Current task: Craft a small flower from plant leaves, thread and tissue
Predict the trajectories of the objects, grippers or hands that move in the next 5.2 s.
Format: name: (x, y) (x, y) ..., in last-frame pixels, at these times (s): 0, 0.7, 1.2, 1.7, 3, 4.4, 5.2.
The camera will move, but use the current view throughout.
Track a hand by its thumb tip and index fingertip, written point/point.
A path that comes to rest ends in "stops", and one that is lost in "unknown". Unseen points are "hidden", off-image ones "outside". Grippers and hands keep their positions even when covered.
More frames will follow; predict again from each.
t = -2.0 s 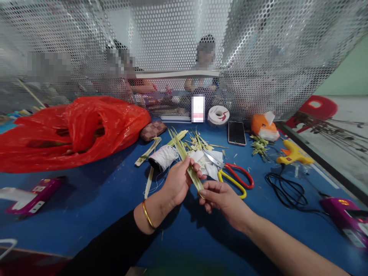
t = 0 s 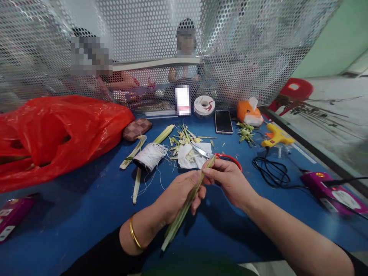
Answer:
bundle of green leaf strips: (188, 202) (186, 202) (187, 201) (184, 199) (130, 180) (129, 271) outside
length of white thread: hidden hidden hidden hidden hidden (159, 214) (150, 214)
left hand: (204, 171)/(208, 185) (205, 175)/(204, 183) (206, 176)/(205, 182) (200, 174)/(200, 178) (139, 144)/(139, 148) (152, 208)/(154, 211) (137, 225)/(131, 240)
right hand: (201, 170)/(204, 174) (200, 174)/(200, 174) (200, 172)/(203, 175) (201, 171)/(198, 169) (203, 165)/(203, 161) (169, 222)/(171, 231) (163, 206)/(163, 210)

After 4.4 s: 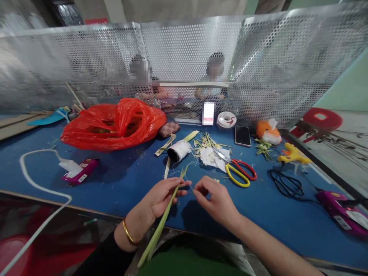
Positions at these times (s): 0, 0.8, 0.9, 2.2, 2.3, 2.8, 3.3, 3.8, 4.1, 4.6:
bundle of green leaf strips: (166, 214) (168, 200) (160, 193) (157, 184) (157, 184) (159, 184) (157, 180) (143, 145) (170, 146) (185, 148)
scissors with red and yellow handles: (233, 166) (233, 166) (233, 166) (220, 206) (215, 206) (205, 190) (204, 181) (219, 170) (245, 165) (250, 164)
length of white thread: (189, 184) (187, 177) (189, 169) (186, 165) (186, 165) (182, 162) (179, 162) (158, 142) hidden hidden
left hand: (183, 180)/(185, 182) (189, 170)/(183, 179) (180, 165)/(173, 172) (175, 156)/(166, 164) (174, 155)/(166, 163) (177, 155)/(169, 165) (173, 153)/(166, 162) (153, 128)/(155, 130) (187, 133)/(185, 137) (204, 145)/(206, 147)
right hand: (196, 190)/(197, 196) (191, 180)/(191, 183) (207, 171)/(204, 170) (227, 195)/(200, 204) (218, 191)/(196, 204) (206, 171)/(189, 187) (201, 167)/(191, 178) (216, 157)/(202, 168) (237, 164)/(241, 159) (228, 171)/(225, 168)

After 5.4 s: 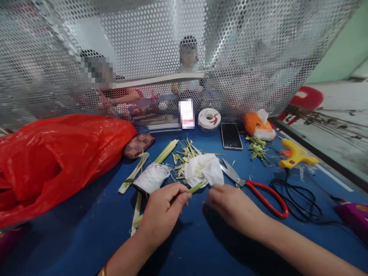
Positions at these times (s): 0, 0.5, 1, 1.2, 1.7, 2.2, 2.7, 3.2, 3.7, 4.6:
bundle of green leaf strips: (167, 205) (178, 227) (181, 227) (179, 227) (178, 207) (178, 213) (180, 215) (193, 215) (180, 199) (193, 216)
length of white thread: hidden hidden (203, 199) (204, 200) (209, 194) (210, 192) (212, 192) (214, 205) (205, 196) (213, 208)
left hand: (187, 192)/(187, 204) (202, 206)/(194, 218) (202, 195)/(198, 202) (201, 196)/(198, 201) (204, 194)/(206, 199) (204, 192)/(201, 192) (206, 195)/(200, 197) (212, 216)/(213, 225) (199, 188)/(201, 188) (212, 218)/(214, 225)
right hand: (213, 199)/(211, 201) (198, 205)/(193, 202) (210, 196)/(211, 204) (210, 199)/(211, 206) (217, 195)/(217, 204) (221, 192)/(220, 198) (223, 191)/(220, 195) (214, 194)/(217, 203) (213, 203)/(209, 208) (214, 200)/(215, 208)

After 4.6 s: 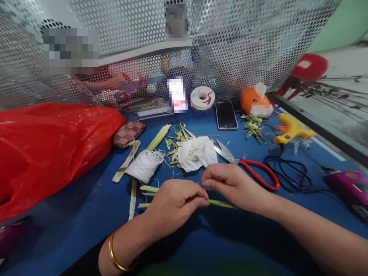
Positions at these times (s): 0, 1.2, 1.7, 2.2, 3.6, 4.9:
bundle of green leaf strips: (184, 199) (173, 187) (172, 189) stops
length of white thread: (204, 189) (196, 183) (196, 183) (199, 183) (195, 186) (196, 182)
left hand: (203, 199)/(205, 205) (192, 177)/(195, 179) (191, 174)/(194, 180) (195, 181)/(199, 186) (191, 179)/(196, 183) (192, 178)/(195, 184)
right hand: (204, 182)/(206, 189) (205, 192)/(203, 202) (205, 192)/(202, 202) (210, 186)/(206, 197) (201, 193)/(203, 205) (196, 181)/(200, 188)

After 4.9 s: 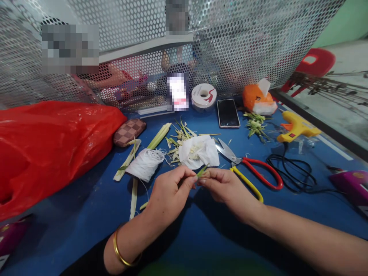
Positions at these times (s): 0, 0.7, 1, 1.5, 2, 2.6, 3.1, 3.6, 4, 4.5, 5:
bundle of green leaf strips: (174, 189) (172, 193) (170, 191) (170, 192) (170, 206) (175, 201) (177, 200) (169, 201) (171, 201) (175, 202) (177, 200)
length of white thread: (197, 182) (196, 185) (195, 182) (195, 182) (197, 182) (199, 188) (204, 187) (195, 180) (196, 184) (202, 184) (205, 185)
left hand: (193, 178)/(196, 183) (193, 179)/(198, 184) (196, 175)/(196, 180) (197, 175)/(196, 177) (197, 177)/(198, 178) (199, 194)/(202, 194) (203, 192)/(203, 188) (196, 176)/(194, 174) (197, 179)/(197, 179) (201, 187)/(202, 188) (206, 190)/(203, 191)
right hand: (198, 180)/(201, 187) (202, 189)/(200, 200) (202, 189)/(198, 197) (204, 188)/(203, 201) (204, 183)/(202, 190) (203, 184)/(203, 192) (199, 180)/(206, 186) (199, 185)/(200, 195) (202, 189)/(205, 203) (206, 178)/(205, 185) (199, 179)/(206, 184)

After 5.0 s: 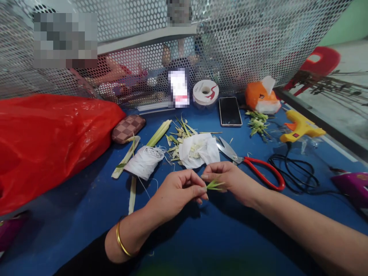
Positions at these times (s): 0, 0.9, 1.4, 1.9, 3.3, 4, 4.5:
bundle of green leaf strips: (177, 199) (171, 206) (175, 207) (176, 203) (178, 205) (173, 209) (173, 209)
length of white thread: (206, 185) (197, 183) (195, 180) (196, 177) (200, 178) stops
left hand: (207, 190)/(203, 190) (200, 179)/(198, 181) (201, 176)/(198, 177) (194, 172)/(194, 171) (200, 177)/(200, 175) (202, 172)/(196, 177) (203, 177)/(199, 181)
right hand: (200, 178)/(207, 184) (203, 193)/(202, 203) (204, 189)/(205, 200) (198, 181)/(195, 176) (205, 177)/(206, 180) (201, 184)/(199, 192) (205, 177)/(203, 183)

